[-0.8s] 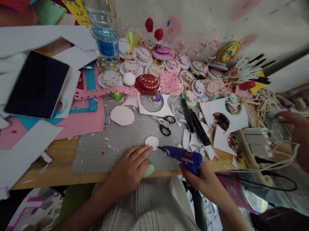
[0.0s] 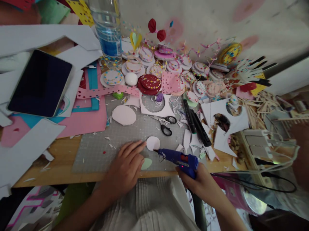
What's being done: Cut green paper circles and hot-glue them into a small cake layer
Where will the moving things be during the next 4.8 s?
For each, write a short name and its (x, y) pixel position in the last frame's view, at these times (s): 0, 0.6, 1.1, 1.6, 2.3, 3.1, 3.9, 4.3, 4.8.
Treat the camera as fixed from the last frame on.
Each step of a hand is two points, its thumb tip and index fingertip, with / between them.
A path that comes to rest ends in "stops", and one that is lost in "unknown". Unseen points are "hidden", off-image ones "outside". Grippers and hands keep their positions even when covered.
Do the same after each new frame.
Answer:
blue hot glue gun: (182, 160) (177, 157) (176, 152) (177, 148) (182, 145) (176, 152) (177, 153) (182, 159) (213, 154)
light green paper circle: (146, 164) (146, 164) (146, 164) (146, 164) (146, 164) (146, 164) (146, 164) (146, 164) (137, 155)
left hand: (140, 160)/(143, 165) (137, 161)/(142, 164) (135, 161)/(140, 163) (135, 161)/(140, 164) (135, 161)/(141, 164) (135, 161)/(141, 162) (135, 161)/(141, 162) (135, 161)/(142, 162) (133, 154)/(139, 152)
right hand: (177, 170)/(183, 176) (173, 167)/(179, 174) (169, 163)/(178, 169) (169, 158)/(177, 167) (173, 155)/(176, 161) (170, 162)/(178, 169) (171, 164)/(179, 171) (178, 169)/(183, 174) (198, 161)/(193, 165)

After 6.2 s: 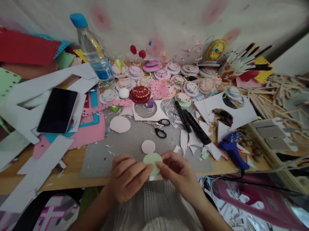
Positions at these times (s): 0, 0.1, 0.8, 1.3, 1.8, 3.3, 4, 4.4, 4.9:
small white foam disc: (148, 147) (148, 147) hidden hidden hidden hidden hidden (148, 162) (148, 166)
light green paper circle: (153, 163) (151, 162) (146, 147) (146, 146) (147, 145) (149, 152) (148, 155) (149, 159) (148, 164)
left hand: (144, 166)/(153, 168) (143, 167)/(151, 168) (129, 160)/(134, 154) (129, 160)/(135, 155) (139, 160)/(146, 153) (145, 155)/(144, 151) (142, 159)/(139, 159) (144, 162)/(143, 161) (145, 168)/(149, 161)
right hand: (158, 162)/(157, 163) (158, 158)/(157, 160) (152, 143)/(152, 144) (152, 141)/(150, 143) (170, 159)/(159, 152) (152, 156)/(153, 154) (155, 161)/(154, 159) (155, 165)/(154, 163) (152, 169)/(151, 166)

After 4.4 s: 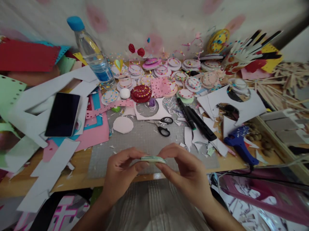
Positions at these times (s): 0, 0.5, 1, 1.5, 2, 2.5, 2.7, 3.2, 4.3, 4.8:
small white foam disc: (153, 161) (152, 165) (151, 167) (148, 169) (149, 170) (149, 166) hidden hidden hidden hidden
light green paper circle: (153, 158) (152, 163) (151, 166) (148, 168) (149, 169) (149, 165) (148, 163) (148, 160) stops
left hand: (148, 161)/(147, 160) (150, 168)/(153, 161) (149, 171)/(151, 165) (145, 172)/(149, 169) (143, 171)/(145, 169) (142, 169)/(144, 165) (145, 167)/(147, 163) (144, 163)/(145, 162) (143, 166)/(145, 165) (146, 165)/(149, 162)
right hand: (159, 165)/(159, 162) (157, 168)/(156, 166) (157, 169)/(152, 167) (154, 171)/(151, 170) (153, 174)/(150, 169) (155, 167)/(154, 166) (155, 166)/(154, 165) (154, 163)/(152, 162) (154, 164)/(153, 166) (153, 163)/(152, 165)

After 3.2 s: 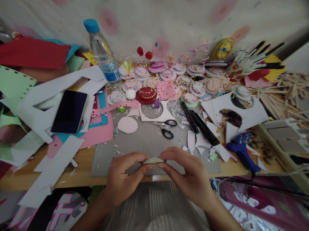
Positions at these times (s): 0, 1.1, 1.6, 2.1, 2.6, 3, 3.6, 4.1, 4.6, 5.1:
light green paper circle: (154, 160) (155, 162) (154, 161) (151, 161) (146, 158) (148, 143) (157, 139) (165, 138) (160, 143) (148, 144)
larger pinkish-white foam disc: (127, 125) (127, 125) (127, 125) (127, 125) (127, 125) (127, 125) (123, 126) (129, 135) (146, 142) (142, 143)
left hand: (150, 163)/(151, 162) (149, 166)/(151, 165) (151, 165)/(155, 163) (149, 157)/(148, 161) (143, 149)/(140, 160) (129, 135)/(130, 133) (119, 120)/(128, 115) (133, 122)/(140, 129) (148, 151)/(149, 129) (144, 152)/(148, 134)
right hand: (161, 163)/(159, 162) (160, 165)/(160, 166) (159, 164)/(159, 165) (155, 163)/(156, 163) (148, 160)/(157, 168) (148, 140)/(157, 151) (160, 137)/(158, 144) (167, 140)/(164, 143) (162, 145)/(166, 154) (151, 145)/(155, 151)

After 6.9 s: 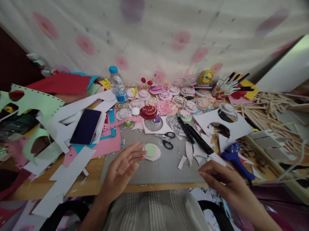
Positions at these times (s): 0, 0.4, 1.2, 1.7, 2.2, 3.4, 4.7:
left hand: (136, 161)/(138, 144) (129, 154)/(130, 154) (119, 144)/(120, 144) (94, 142)/(92, 143) (96, 143)/(97, 143) (136, 145)/(135, 159) (132, 141)/(131, 150)
right hand: (203, 174)/(203, 179) (191, 176)/(192, 182) (210, 170)/(203, 166) unknown

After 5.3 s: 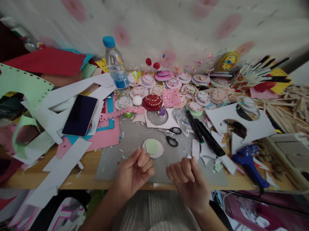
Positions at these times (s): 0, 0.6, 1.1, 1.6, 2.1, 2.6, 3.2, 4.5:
light green paper circle: (152, 147) (152, 147) (152, 147) (152, 147) (152, 147) (152, 147) (157, 151) (154, 151)
left hand: (142, 148)/(137, 164) (143, 146)/(143, 152) (144, 142)/(144, 145) (143, 156)/(146, 144) (144, 154)/(150, 143) (145, 153)/(152, 144) (152, 157)/(158, 147) (149, 159)/(154, 150)
right hand: (194, 156)/(191, 180) (180, 147)/(176, 161) (184, 136)/(181, 149) (188, 141)/(183, 153) (188, 147)/(183, 157) (187, 146)/(181, 157) (192, 153)/(186, 158) (160, 162)/(159, 164)

